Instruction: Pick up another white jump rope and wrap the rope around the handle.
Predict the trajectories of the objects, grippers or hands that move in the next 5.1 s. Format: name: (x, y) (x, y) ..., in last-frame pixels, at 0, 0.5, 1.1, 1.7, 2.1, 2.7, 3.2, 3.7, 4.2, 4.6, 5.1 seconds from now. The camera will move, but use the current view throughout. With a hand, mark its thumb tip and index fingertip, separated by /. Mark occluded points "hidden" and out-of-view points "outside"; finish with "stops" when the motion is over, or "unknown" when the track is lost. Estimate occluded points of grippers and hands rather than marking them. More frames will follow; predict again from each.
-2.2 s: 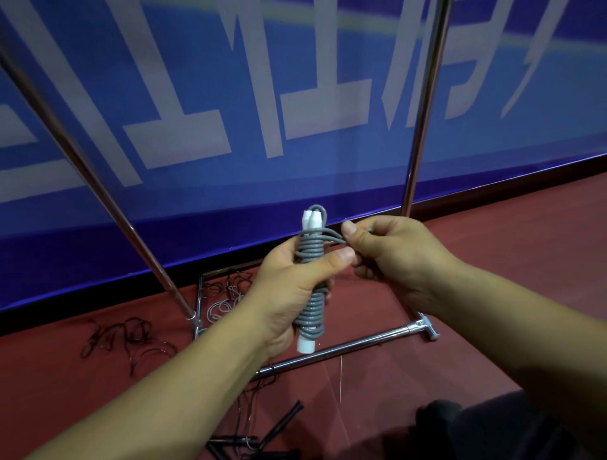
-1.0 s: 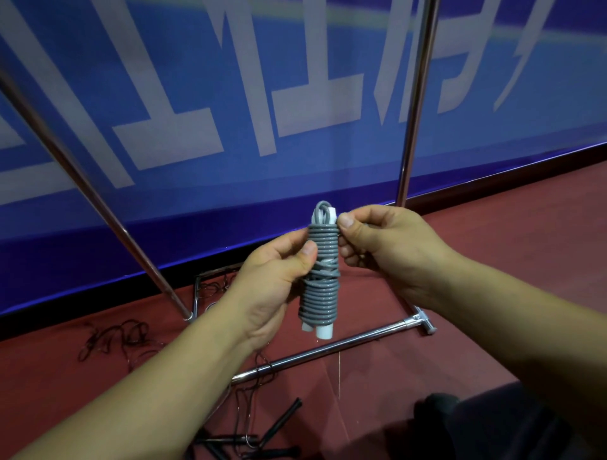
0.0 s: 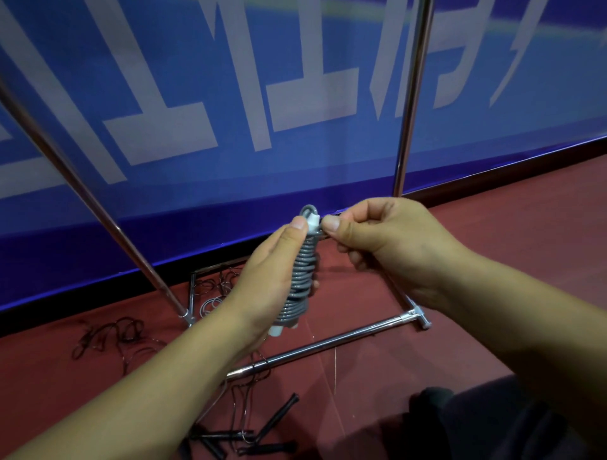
white-handled jump rope with gray cord: (301, 270) (304, 258) (311, 238) (316, 237) (306, 235) (310, 237) (300, 237) (305, 233) (297, 237) (298, 244) (302, 227)
left hand: (304, 218)/(328, 232) (307, 220)/(330, 231) (299, 223)/(313, 235) (307, 231)/(315, 220) (312, 228)/(318, 235) (315, 232)/(321, 247) (313, 223)/(309, 243) (318, 225)/(317, 237) (318, 226)/(307, 242) (337, 235)/(299, 254) (315, 224)/(308, 235)
right hand: (320, 226)/(334, 231) (334, 216)/(325, 222) (330, 227)/(325, 215) (327, 237)/(318, 230) (320, 233)/(322, 223) (329, 224)/(332, 224) (324, 230)/(330, 222) (335, 226)/(343, 222) (334, 224)/(331, 224) (327, 219)/(333, 235) (334, 185)/(335, 200)

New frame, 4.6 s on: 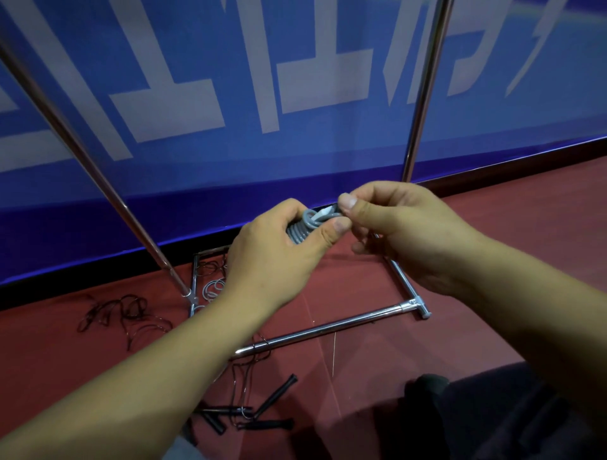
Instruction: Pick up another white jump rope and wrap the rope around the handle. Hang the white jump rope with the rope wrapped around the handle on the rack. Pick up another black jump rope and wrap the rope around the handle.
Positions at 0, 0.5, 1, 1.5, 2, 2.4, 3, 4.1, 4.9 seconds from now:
white-handled jump rope with gray cord: (306, 225) (310, 217) (254, 153) outside outside outside stops
black jump rope: (268, 406) (268, 406) (268, 406) (268, 406) (268, 406) (268, 406) (268, 406) (241, 410) outside
left hand: (347, 216)/(307, 235) (324, 204)/(316, 217) outside/(224, 23) outside outside outside (247, 381)/(254, 400) (272, 419)/(275, 426) (297, 292)/(307, 296)
right hand: (337, 200)/(343, 216) (345, 166)/(345, 181) outside outside outside outside (307, 378)/(315, 392) (284, 426)/(279, 438) (337, 202)/(321, 193)

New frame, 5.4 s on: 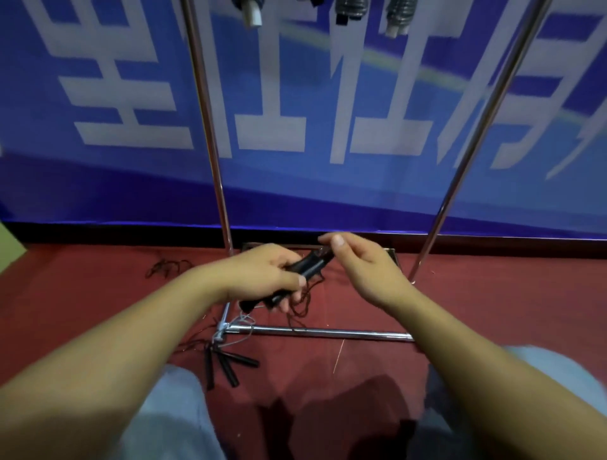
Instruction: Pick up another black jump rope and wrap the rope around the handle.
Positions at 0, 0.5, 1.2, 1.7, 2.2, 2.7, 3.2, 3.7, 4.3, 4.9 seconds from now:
black jump rope: (294, 276) (302, 294) (309, 294) (275, 299) (248, 280) (269, 312) (312, 347) (314, 353) (312, 304) (314, 252)
left hand: (301, 281)/(302, 286) (301, 304)/(308, 296) (319, 290)/(324, 305) (264, 264)/(290, 270) (246, 237)/(261, 250) (286, 279)/(291, 297) (353, 363)/(306, 361) (332, 307)/(346, 352) (327, 285)/(326, 317) (323, 236)/(322, 258)
right hand: (333, 235)/(319, 241) (330, 270)/(321, 278) (337, 300)/(325, 309) (313, 321)/(312, 340) (319, 311)/(347, 344) (347, 318)/(365, 326) (315, 301)/(325, 306) (322, 287)/(341, 314) (329, 255)/(351, 277) (328, 183)/(348, 211)

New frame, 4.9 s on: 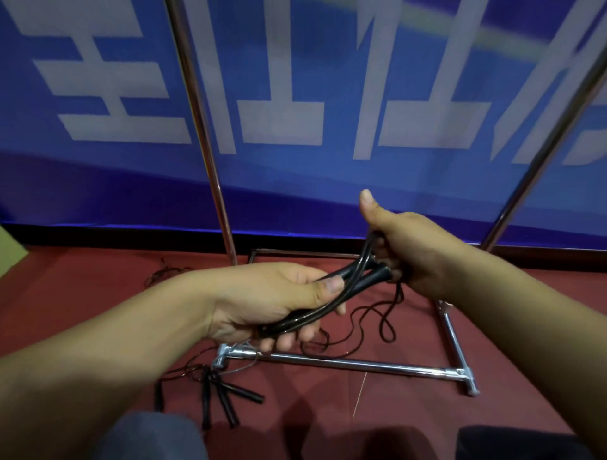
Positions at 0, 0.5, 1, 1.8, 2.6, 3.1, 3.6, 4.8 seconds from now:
black jump rope: (332, 294) (362, 303) (361, 269) (322, 255) (348, 292) (367, 298) (358, 240) (316, 214)
left hand: (347, 278)/(345, 309) (377, 303)/(370, 329) (378, 264)/(378, 280) (332, 262)/(322, 274) (352, 303)/(336, 308) (369, 308)/(345, 314) (364, 246)/(352, 270) (319, 206)/(327, 224)
right hand: (355, 193)/(384, 234) (376, 234)/(392, 257) (398, 255)/(398, 282) (375, 277)/(380, 283) (366, 259)/(372, 259) (383, 254)/(385, 256) (376, 247)/(372, 264) (381, 242)/(378, 261)

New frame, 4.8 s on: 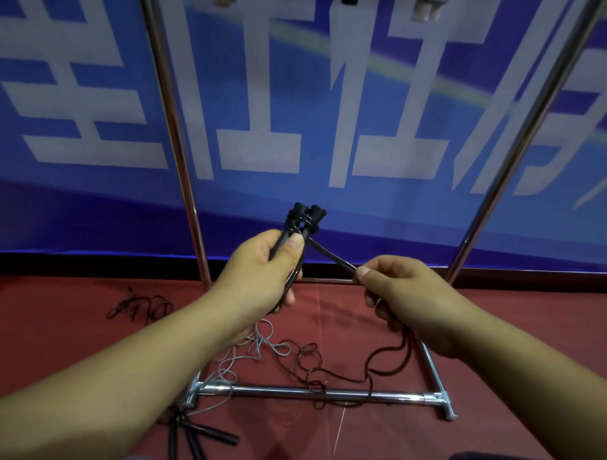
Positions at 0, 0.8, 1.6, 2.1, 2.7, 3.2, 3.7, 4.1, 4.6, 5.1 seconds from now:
black jump rope: (294, 242) (294, 258) (309, 317) (344, 344) (347, 336) (364, 354) (377, 352) (374, 334) (346, 273) (314, 239)
left hand: (297, 234)/(304, 252) (302, 259)/(286, 269) (315, 322)/(299, 331) (351, 355)/(330, 359) (353, 350)/(332, 354) (370, 370)/(340, 370) (385, 368)/(353, 377) (379, 358)/(360, 369) (352, 288)/(356, 295) (320, 245)/(316, 262)
right hand: (357, 269)/(354, 287) (345, 281)/(352, 310) (336, 301)/(341, 301) (347, 294)/(355, 294) (365, 287)/(377, 291) (353, 304)/(357, 303) (347, 301)/(347, 300) (348, 290)/(351, 295) (346, 282)/(349, 308) (361, 257)/(357, 283)

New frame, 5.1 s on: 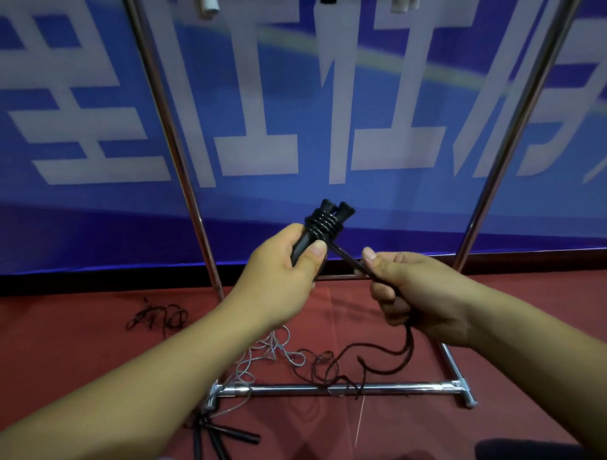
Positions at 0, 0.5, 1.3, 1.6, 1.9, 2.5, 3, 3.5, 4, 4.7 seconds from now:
black jump rope: (313, 235) (292, 229) (300, 244) (307, 270) (325, 301) (358, 329) (363, 323) (342, 258) (306, 241) (292, 232)
left hand: (319, 241)/(317, 258) (295, 236)/(293, 252) (304, 249)/(295, 261) (312, 275)/(300, 284) (330, 309)/(320, 316) (361, 342)/(343, 347) (364, 349)/(351, 350) (346, 274)/(351, 279) (308, 250)/(301, 272) (292, 239)/(282, 265)
right hand: (360, 249)/(359, 275) (366, 273)/(363, 278) (356, 283)/(355, 310) (337, 290)/(359, 311) (345, 272)/(363, 299) (352, 276)/(366, 289) (352, 279)/(363, 293) (340, 267)/(351, 309) (344, 272)/(355, 290) (343, 283)/(355, 305)

